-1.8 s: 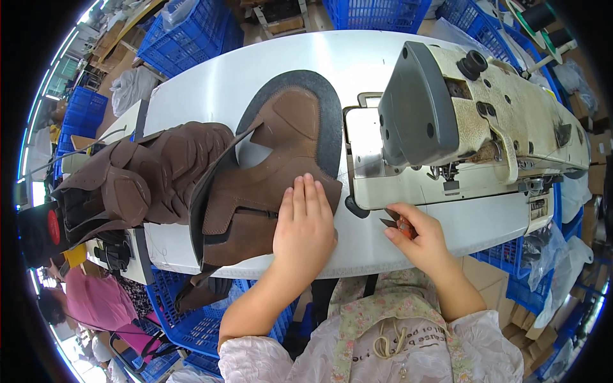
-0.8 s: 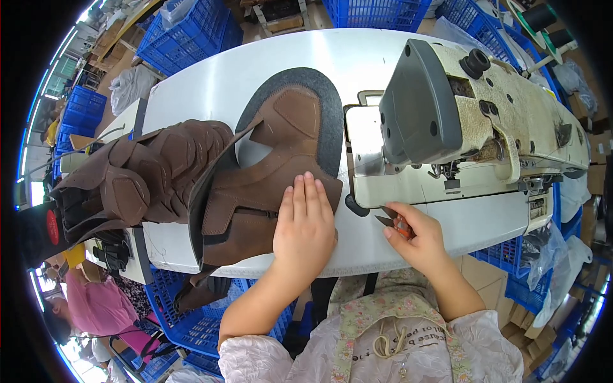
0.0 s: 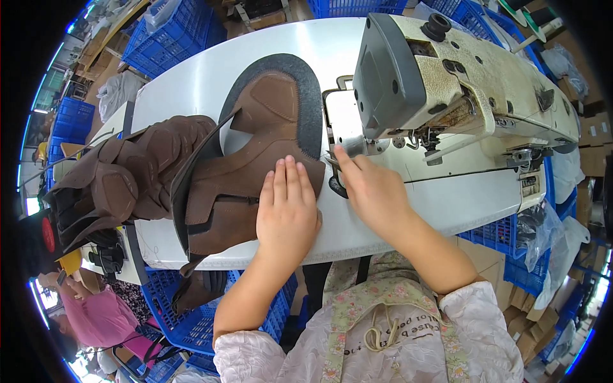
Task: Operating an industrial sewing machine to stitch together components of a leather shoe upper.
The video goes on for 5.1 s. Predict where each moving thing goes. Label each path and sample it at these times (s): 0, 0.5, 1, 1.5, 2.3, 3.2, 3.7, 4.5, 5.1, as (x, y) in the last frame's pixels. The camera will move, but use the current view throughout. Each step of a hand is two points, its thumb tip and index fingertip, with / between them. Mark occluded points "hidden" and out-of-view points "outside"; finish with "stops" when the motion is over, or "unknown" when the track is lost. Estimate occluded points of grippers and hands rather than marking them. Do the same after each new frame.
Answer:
orange-handled thread snips: (336, 163) (348, 166) (389, 235) (338, 262) (351, 214) (352, 207) stops
brown shoe upper with black rim: (247, 165) (244, 166) (204, 213) (197, 251) (179, 379) outside (298, 367) (290, 357) (289, 360)
left hand: (305, 203)/(297, 166) (296, 201)/(297, 162) (138, 289)/(123, 268) (147, 331)/(131, 312) outside (293, 371)/(287, 373) (297, 342)/(287, 344) (302, 335)/(298, 334) (294, 369)/(280, 366)
right hand: (351, 181)/(341, 149) (357, 181)/(354, 150) (375, 253)/(382, 206) (334, 279)/(321, 247) (342, 202)/(334, 175) (341, 196)/(330, 172) (339, 198)/(328, 174) unknown

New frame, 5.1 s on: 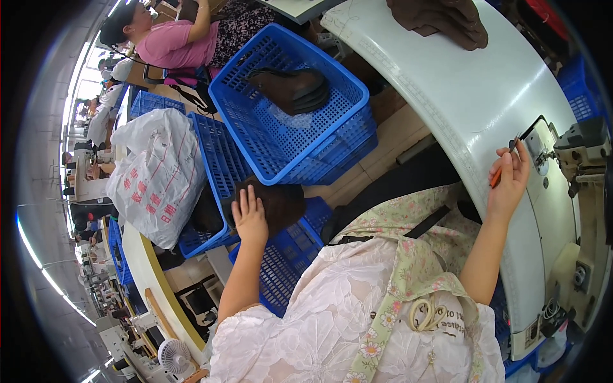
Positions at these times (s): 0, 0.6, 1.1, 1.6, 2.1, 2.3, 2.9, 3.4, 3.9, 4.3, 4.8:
orange-handled thread snips: (501, 169) (501, 169) (501, 171) (501, 171) (504, 176) (503, 172) (358, 178) (369, 179) (383, 167) (336, 195) (306, 206)
stack of brown shoe uppers: (270, 206) (274, 202) (272, 202) (271, 206) (273, 209) (264, 221) (271, 227) (276, 227) (274, 227) (278, 229) (278, 234)
left hand: (259, 214)/(255, 198) (268, 216)/(256, 206) (250, 221)/(227, 218) (259, 219)/(263, 223) (264, 246)/(264, 241) (273, 262)/(274, 257) (284, 274)/(287, 268) (293, 276)/(298, 270) (287, 274)/(291, 268) (288, 279)/(291, 274) (300, 284)/(303, 279)
right hand: (508, 153)/(514, 140) (507, 153)/(513, 140) (507, 155)/(513, 141) (508, 155)/(515, 141) (508, 156)/(515, 142) (510, 156)/(518, 142) (361, 179)/(356, 179) (366, 188)/(363, 191) (382, 180)/(378, 182) (328, 201)/(326, 200) (297, 212)/(298, 198)

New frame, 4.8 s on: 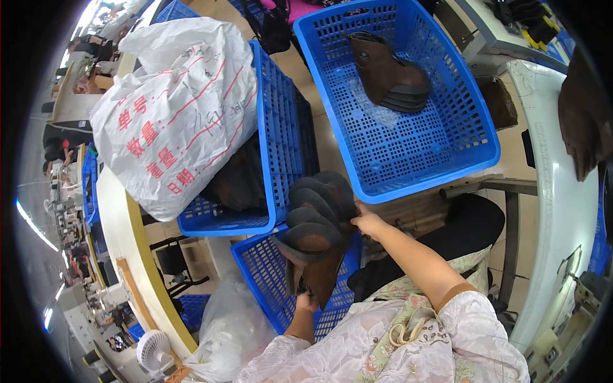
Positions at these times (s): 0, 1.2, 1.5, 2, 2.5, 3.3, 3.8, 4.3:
orange-handled thread snips: (361, 215) (460, 158) (440, 157) (472, 194) (481, 202) (534, 324) (533, 321) (540, 321)
stack of brown shoe uppers: (316, 235) (385, 115) (383, 105) (400, 145) stops
left hand: (310, 283)/(312, 277) (302, 116)/(307, 121) (332, 101)/(328, 104) (363, 162)/(355, 161) (392, 160)/(378, 137) (402, 218)/(396, 216) (395, 222)/(388, 226) (443, 212)/(436, 213)
right hand: (352, 219)/(353, 201) (440, 155)/(443, 139) (427, 144)/(424, 146) (452, 188)/(452, 166) (460, 196)/(461, 174) (527, 309)/(529, 302) (518, 316)/(530, 308) (531, 312)/(539, 310)

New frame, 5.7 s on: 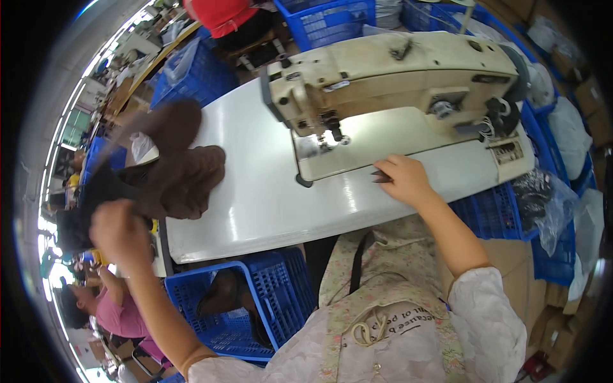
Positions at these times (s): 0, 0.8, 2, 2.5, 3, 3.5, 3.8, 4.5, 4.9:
orange-handled thread snips: (383, 176) (504, 156) stops
brown leather shoe upper: (139, 163) (247, 212) (251, 205) (232, 204) (279, 208) (305, 209) (306, 213) (332, 211) (264, 289)
black curved strip: hidden hidden (503, 119) (528, 121) (548, 153) (346, 210) (342, 239) (328, 262) (409, 142)
left hand: (120, 221)/(121, 213) (204, 231)/(206, 220) (212, 227)/(215, 213) (194, 229)/(192, 214) (260, 246)/(262, 225) (306, 269)/(321, 244) (312, 277)/(331, 254) (288, 234)/(322, 203) (233, 296)/(255, 281)
right hand: (380, 180)/(375, 166) (499, 161)/(497, 145) (509, 102)/(515, 111) (539, 119)/(538, 117) (544, 184)/(541, 183) (356, 228)/(346, 220) (345, 235)/(335, 218) (356, 278)/(346, 262) (420, 194)/(413, 171)

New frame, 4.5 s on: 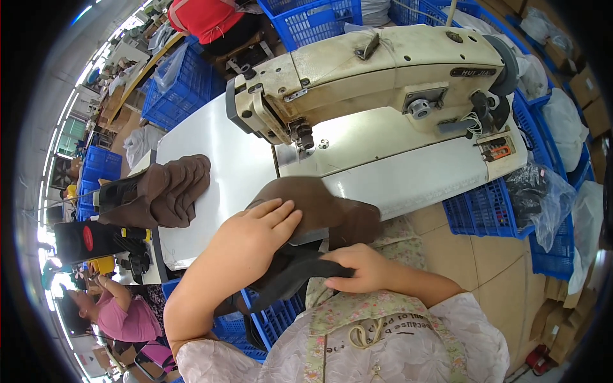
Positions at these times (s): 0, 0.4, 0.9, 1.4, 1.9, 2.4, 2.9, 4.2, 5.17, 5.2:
brown leather shoe upper: (306, 218) (245, 293) (249, 318) (251, 315) (247, 315) (237, 302) (277, 234) (292, 218) (287, 206) (288, 206)
black curved strip: (305, 268) (387, 145) (357, 163) (313, 216) (319, 266) (351, 212) (385, 192) (355, 177) (380, 179) (381, 181)
left hand: (262, 242)/(293, 212) (217, 300)/(237, 286) (222, 333)/(240, 319) (221, 329)/(240, 315) (217, 335)/(235, 318) (200, 334)/(219, 309) (229, 273)/(249, 243) (307, 203)/(280, 165) (309, 208)/(310, 174) (309, 208)/(313, 175)
right hand: (333, 283)/(323, 268) (400, 197)/(391, 174) (369, 216)/(348, 199) (370, 233)/(356, 216) (344, 271)/(321, 262) (352, 238)/(334, 222) (391, 214)/(381, 197) (357, 209)/(360, 191) (384, 202)/(375, 189) (381, 203)/(374, 190)

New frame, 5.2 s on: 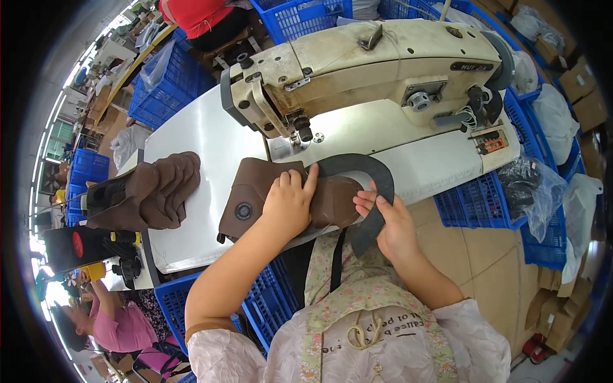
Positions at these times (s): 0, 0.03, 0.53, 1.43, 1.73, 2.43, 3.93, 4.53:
brown leather shoe upper: (283, 201) (283, 201) (281, 201) (282, 195) (280, 195) (276, 187) stops
black curved strip: (378, 172) (379, 174) (378, 182) (372, 179) (371, 180) (341, 217) stops
left hand: (305, 203)/(305, 168) (305, 203)/(309, 168) (306, 205)/(310, 170) (302, 202)/(300, 166) (303, 205)/(301, 164) (302, 189)/(299, 153) (297, 185)/(300, 158) (292, 184)/(303, 147)
right hand: (384, 195)/(374, 183) (381, 196)/(372, 183) (321, 201)/(324, 180) (317, 193)/(321, 167) (317, 193)/(321, 167) (315, 178)/(321, 161) (312, 178)/(315, 155) (310, 176)/(315, 158)

